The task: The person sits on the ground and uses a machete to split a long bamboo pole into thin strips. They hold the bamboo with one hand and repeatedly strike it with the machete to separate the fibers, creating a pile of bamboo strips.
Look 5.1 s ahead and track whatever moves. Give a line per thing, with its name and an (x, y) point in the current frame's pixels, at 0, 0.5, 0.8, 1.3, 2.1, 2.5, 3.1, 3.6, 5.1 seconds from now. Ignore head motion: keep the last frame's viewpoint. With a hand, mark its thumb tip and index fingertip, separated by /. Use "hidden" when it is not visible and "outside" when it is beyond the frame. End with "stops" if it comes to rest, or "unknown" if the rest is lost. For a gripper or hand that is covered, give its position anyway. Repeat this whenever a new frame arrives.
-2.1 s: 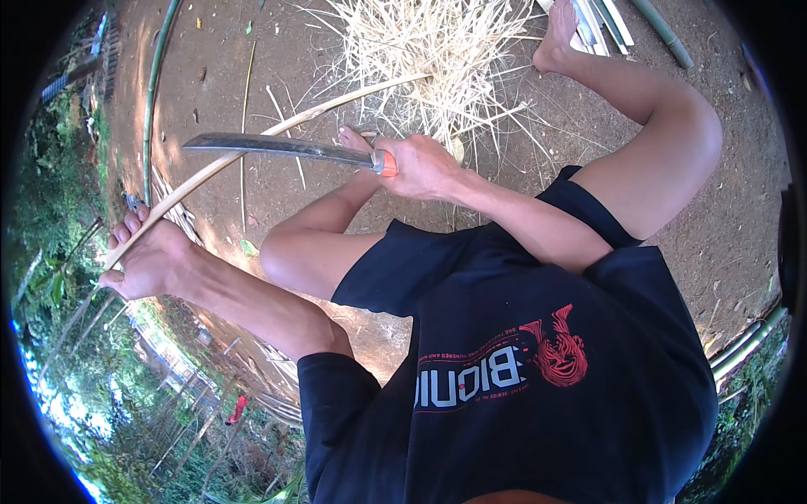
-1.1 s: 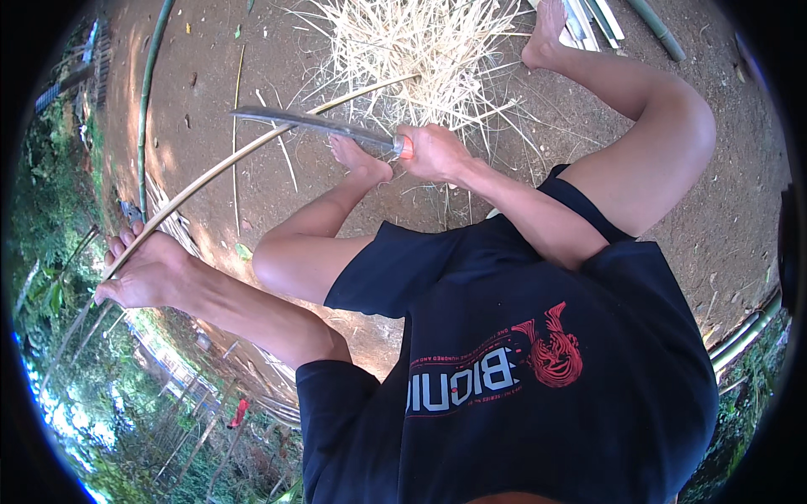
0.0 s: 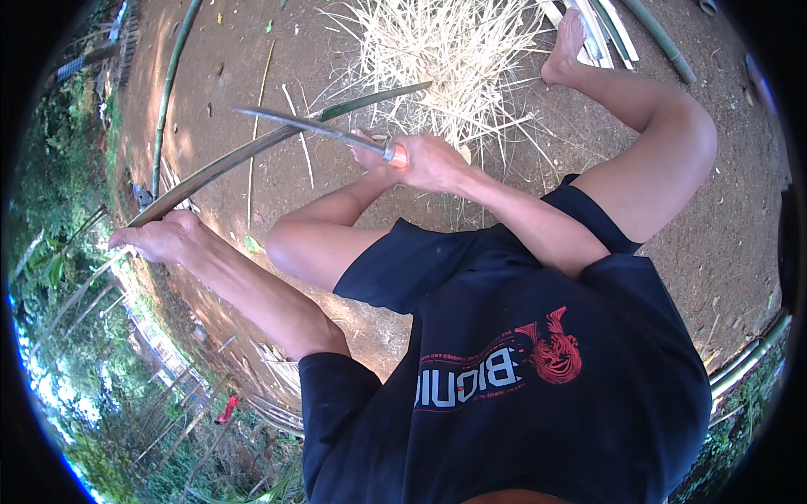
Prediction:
machete with orange handle: (338, 135) (352, 128) (358, 126) (355, 132) (335, 143) (376, 121) (411, 116) (407, 118) (458, 113)
split bamboo strip, green on one side: (267, 141) (272, 140) (275, 140) (274, 148) (269, 152) (278, 149) stops
left hand: (104, 244)/(133, 223) (108, 252)/(138, 235) (109, 253)/(141, 231) (110, 268)/(139, 240) (114, 281)/(135, 234) (116, 278)/(143, 235) (118, 275)/(140, 230) (126, 285)/(144, 242) (126, 275)/(151, 246)
right hand: (400, 164)/(401, 157) (410, 165)/(408, 152) (421, 159)/(419, 147) (421, 165)/(418, 155) (413, 170)/(412, 161) (427, 160)/(423, 150) (455, 151)/(457, 148) (446, 155)/(448, 152) (483, 143)/(489, 138)

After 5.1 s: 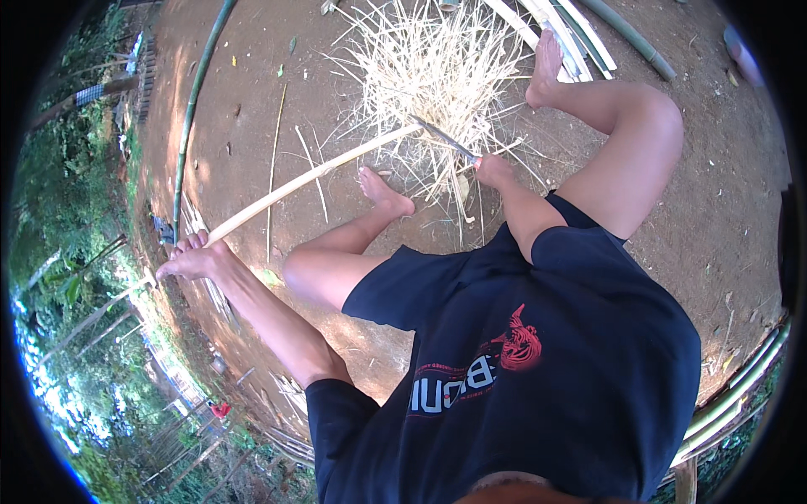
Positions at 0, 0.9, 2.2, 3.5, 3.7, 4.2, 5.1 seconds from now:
machete with orange handle: (454, 145) (452, 140) (357, 160) (417, 146) (438, 136) (327, 188) (381, 169)
left hand: (156, 284)/(180, 261) (141, 267)/(167, 247) (170, 285)/(197, 276) (179, 289)/(199, 290) (175, 285)/(196, 288) (169, 279)/(191, 276) (181, 290)/(200, 287)
right hand: (479, 171)/(485, 166) (475, 172)/(481, 172) (408, 188)/(411, 185) (450, 179)/(450, 177) (465, 168)/(468, 167) (391, 202)/(394, 199) (437, 188)/(432, 180)

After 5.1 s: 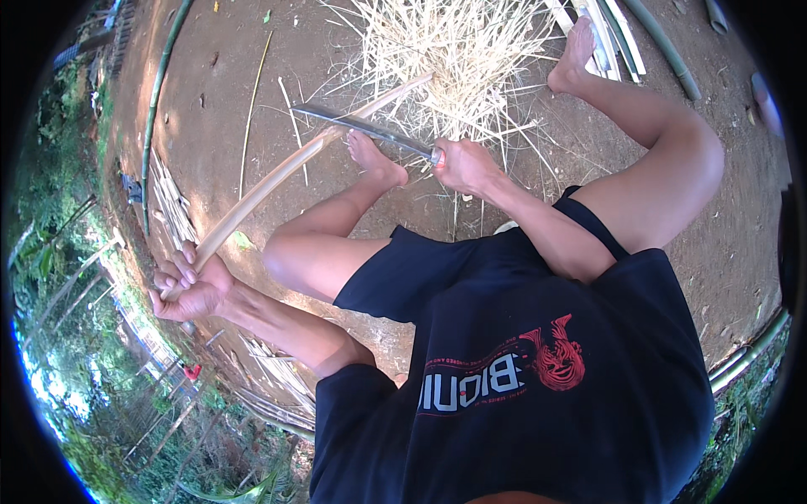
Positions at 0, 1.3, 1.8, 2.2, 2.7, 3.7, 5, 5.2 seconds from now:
machete with orange handle: (381, 134) (352, 156) (376, 129) (464, 102) (402, 117) (446, 100) (356, 123) (346, 127)
split bamboo strip, green on one side: (290, 165) (284, 168) (285, 164) (287, 161) (285, 157) (276, 155) (280, 160) (273, 159)
left hand: (145, 294)/(167, 290) (151, 289)/(169, 279) (146, 289)/(165, 281) (146, 286)/(164, 281) (139, 282)/(159, 272) (135, 289)/(154, 263) (128, 319)/(154, 275) (121, 315)/(150, 272)
right hand: (444, 162)/(438, 152) (423, 178)/(421, 168) (434, 168)/(430, 157) (480, 125)/(485, 127) (444, 148)/(442, 144) (468, 133)/(475, 136) (405, 167)/(406, 156) (405, 167)/(403, 154)

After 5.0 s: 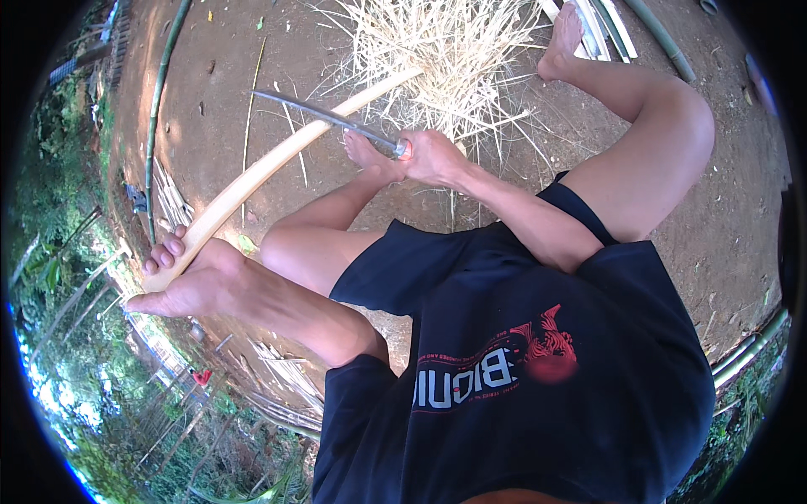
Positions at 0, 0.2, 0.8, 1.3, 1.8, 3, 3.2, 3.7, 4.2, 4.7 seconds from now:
machete with orange handle: (347, 123) (337, 130) (321, 142) (370, 111) (339, 133) (395, 99) (345, 135) (397, 105) (387, 104) (445, 98)
split bamboo strip, green on one side: (271, 161) (264, 160) (253, 162) (274, 153) (269, 156) (278, 163) (280, 164) (286, 161) (288, 160) (277, 159)
left hand: (130, 314)/(154, 271) (123, 310)/(151, 269) (111, 299)/(143, 263) (117, 303)/(144, 262) (126, 313)/(149, 266) (124, 311)/(147, 274) (125, 319)/(148, 279) (125, 317)/(147, 276) (125, 318)/(147, 279) (117, 306)/(139, 267)
right hand: (396, 165)/(398, 153) (396, 165)/(394, 152) (394, 169)/(399, 154) (409, 156)/(411, 150) (405, 163)/(408, 155) (429, 145)/(432, 147) (410, 165)/(412, 160) (439, 150)/(438, 146) (443, 145)/(443, 142) (467, 140)/(471, 139)

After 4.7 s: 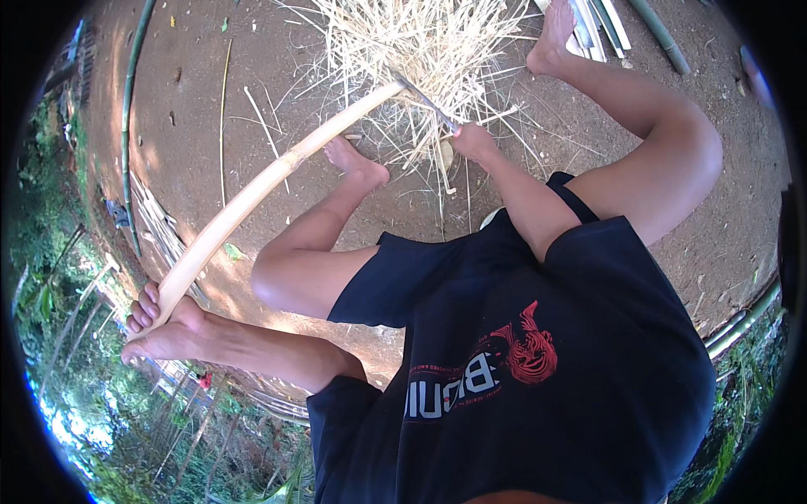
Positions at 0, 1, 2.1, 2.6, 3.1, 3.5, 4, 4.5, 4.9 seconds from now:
machete with orange handle: (432, 107) (364, 148) (412, 126) (434, 298) (434, 298) (434, 298) (434, 298) (434, 298) (462, 133)
split bamboo strip, green on one side: (258, 189) (262, 202) (214, 258) (228, 303) (203, 312) (218, 79) (393, 69) (385, 89) (223, 124)
left hand: (127, 369)/(140, 328) (142, 392)/(153, 348) (130, 441)/(128, 418) (149, 481)/(157, 465) (104, 435)/(91, 422) (257, 168)/(275, 143) (468, 194)/(434, 153) (438, 222)/(440, 193) (141, 261)/(137, 233)
right hand: (454, 138)/(457, 136) (416, 161)/(418, 158) (420, 123)/(434, 92) (369, 177)/(348, 139) (388, 201)/(390, 181) (374, 142)/(386, 131) (410, 106)/(411, 106) (384, 115)/(390, 115) (435, 101)/(445, 98)

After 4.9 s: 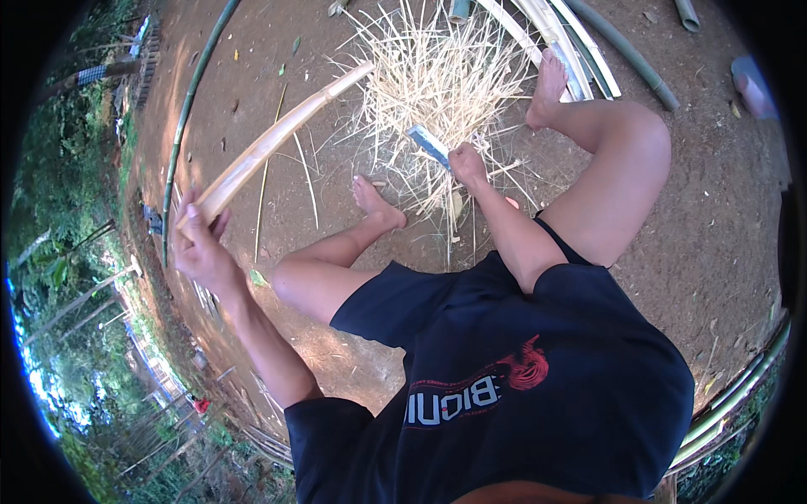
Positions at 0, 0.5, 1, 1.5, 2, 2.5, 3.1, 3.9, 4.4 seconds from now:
machete with orange handle: (444, 159) (452, 166) (437, 169) (374, 203) (347, 152) (371, 134) (449, 148) (353, 189) (363, 174)
split bamboo strip, green on one side: (277, 134) (278, 166) (259, 139) (278, 139) (273, 149) (277, 146) (281, 157) stops
left hand: (193, 207)/(196, 190) (140, 215)/(144, 209) (128, 166)/(132, 171) (148, 167)/(153, 156) (153, 195)/(154, 181) (152, 198)/(155, 184) (157, 209)/(156, 197) (167, 191)/(156, 199) (166, 188)/(160, 206)
right hand: (448, 155)/(458, 153) (476, 201)/(484, 187) (449, 182)/(460, 184) (405, 192)/(412, 175) (405, 196)/(405, 186) (421, 191)/(420, 183) (477, 179)/(481, 175) (394, 213)/(394, 199) (412, 200)/(412, 187)

